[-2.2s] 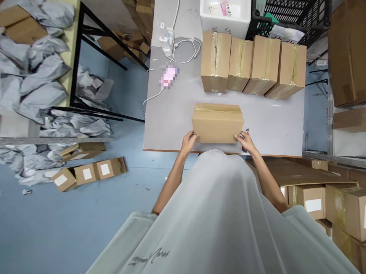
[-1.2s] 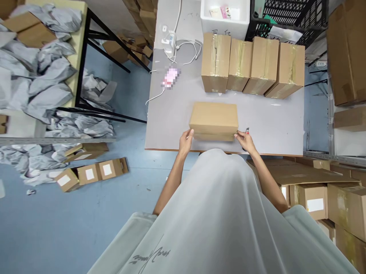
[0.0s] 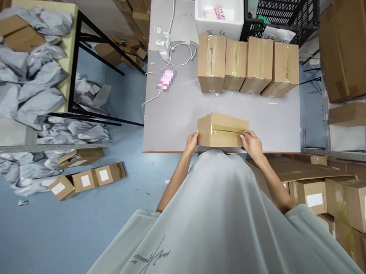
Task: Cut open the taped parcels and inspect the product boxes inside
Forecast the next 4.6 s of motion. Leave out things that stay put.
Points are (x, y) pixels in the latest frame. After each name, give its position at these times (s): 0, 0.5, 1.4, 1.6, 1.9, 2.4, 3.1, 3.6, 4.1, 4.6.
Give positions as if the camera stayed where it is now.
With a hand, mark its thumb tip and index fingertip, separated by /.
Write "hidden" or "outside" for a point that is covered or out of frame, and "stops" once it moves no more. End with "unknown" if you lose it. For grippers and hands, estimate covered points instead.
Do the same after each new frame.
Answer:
small taped cardboard parcel: (222, 130) (209, 128) (227, 128) (224, 127) (211, 130) (221, 129) (215, 130) (218, 130) (231, 129) (211, 129)
left hand: (199, 128)/(203, 133) (191, 127)/(190, 127) (206, 130)/(206, 132) (203, 129)/(201, 128) (192, 131)/(189, 130) (193, 128)/(194, 128) (199, 130)/(197, 126) (190, 126)/(194, 126) (210, 128)/(212, 134) (193, 125)/(192, 127)
right hand: (239, 136)/(238, 134) (224, 134)/(221, 131) (245, 134)/(246, 127) (239, 134)/(244, 124) (229, 134)/(229, 129) (242, 134)/(239, 134) (233, 136)/(230, 129) (234, 129)/(234, 130) (245, 132)/(250, 123) (229, 128)/(230, 127)

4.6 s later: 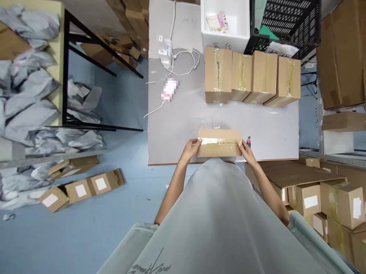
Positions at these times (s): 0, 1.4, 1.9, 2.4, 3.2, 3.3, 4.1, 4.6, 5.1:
red and black utility knife: (249, 142) (249, 142) (249, 142) (249, 145) (214, 144) (214, 144) (208, 142) (214, 141) (235, 141)
wide taped cardboard box: (218, 74) (231, 76) stops
short taped cardboard box: (241, 76) (252, 78) stops
tall taped cardboard box: (263, 76) (275, 78) stops
cardboard box with yellow tape: (287, 81) (298, 82) stops
left hand: (201, 139)/(199, 140) (223, 85)/(216, 84) (225, 115)/(216, 108) (210, 147)/(203, 130) (210, 152)/(205, 133) (210, 152)/(205, 133) (210, 151)/(205, 132) (208, 150)/(202, 133) (207, 149)/(199, 132)
right hand: (237, 143)/(236, 138) (295, 95)/(293, 99) (247, 142)/(251, 140) (248, 144)/(250, 145) (209, 146)/(215, 144) (209, 146)/(215, 144) (206, 145)/(211, 144) (200, 144)/(201, 142) unknown

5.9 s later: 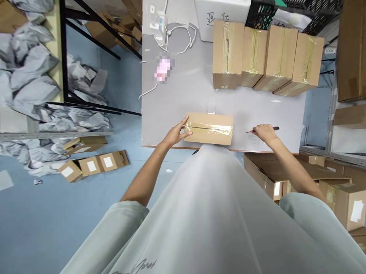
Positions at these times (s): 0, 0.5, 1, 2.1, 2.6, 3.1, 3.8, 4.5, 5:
small taped cardboard parcel: (209, 129) (201, 129) (225, 128) (227, 126) (227, 127) (226, 127) (223, 126) (219, 124) (219, 125)
red and black utility knife: (262, 130) (231, 137) (244, 124) (209, 137) (205, 134) (206, 138) (242, 139) (244, 128) (243, 130)
left hand: (192, 133)/(187, 116) (179, 132)/(175, 118) unknown
right hand: (250, 132)/(253, 133) (223, 128)/(228, 134) (238, 122)/(243, 125) (207, 139)/(210, 135) (205, 140)/(207, 139) (207, 144)/(209, 145) (239, 142)/(239, 136) (244, 130)/(242, 125) (244, 133)/(243, 133)

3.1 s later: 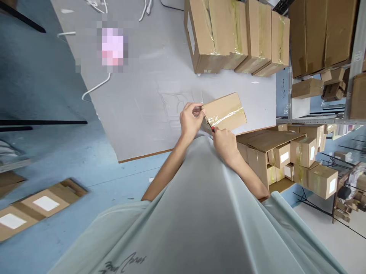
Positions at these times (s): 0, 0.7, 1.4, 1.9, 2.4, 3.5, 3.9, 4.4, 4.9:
small taped cardboard parcel: (224, 114) (225, 113) (220, 111) (221, 112) (222, 112) (201, 122) (216, 115) (212, 117) (212, 117)
red and black utility knife: (213, 129) (246, 122) (243, 112) (244, 114) (244, 117) (243, 113) (242, 112) (204, 119) (203, 118)
left hand: (203, 111)/(204, 106) (227, 111)/(227, 104) (235, 116)/(236, 107) (237, 115)/(236, 108) (236, 116)/(237, 111) (174, 124)/(166, 119) (189, 113)/(188, 110) (198, 128)/(194, 112) (198, 129)/(195, 113)
right hand: (217, 134)/(216, 135) (246, 125)/(242, 120) (244, 114)/(239, 110) (246, 116)/(243, 116) (248, 122)/(244, 123) unknown

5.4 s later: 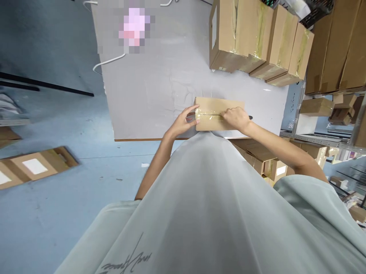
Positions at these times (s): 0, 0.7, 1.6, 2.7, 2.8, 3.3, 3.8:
red and black utility knife: (233, 116) (253, 115) (242, 112) (201, 120) stops
left hand: (201, 121)/(200, 106) (197, 120)/(191, 105) (196, 108)/(196, 99) (200, 105)/(200, 97) stops
right hand: (230, 116)/(227, 118) (251, 115)/(249, 116) (237, 113)/(238, 116) (201, 125)/(205, 118) stops

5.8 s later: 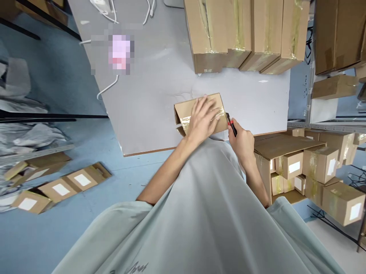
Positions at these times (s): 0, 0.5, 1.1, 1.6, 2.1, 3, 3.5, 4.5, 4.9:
small taped cardboard parcel: (201, 116) (201, 115) (200, 117) (199, 115) (202, 115) (188, 119) (205, 115) stops
red and black utility knife: (232, 125) (230, 112) (227, 117) (228, 117) (246, 116) (227, 120) (241, 117) (241, 121) (241, 121)
left hand: (221, 117)/(220, 111) (223, 115)/(221, 113) (219, 116)/(220, 113) (219, 115)/(219, 112) (198, 114)/(185, 102) (154, 117)/(150, 114) unknown
right hand: (231, 128)/(231, 119) (228, 116)/(227, 110) (228, 122)/(227, 121) (229, 124)/(227, 123) (236, 118)/(236, 118) (219, 113)/(219, 118) (237, 109)/(235, 112) (215, 80)/(214, 77) (212, 83)/(213, 83)

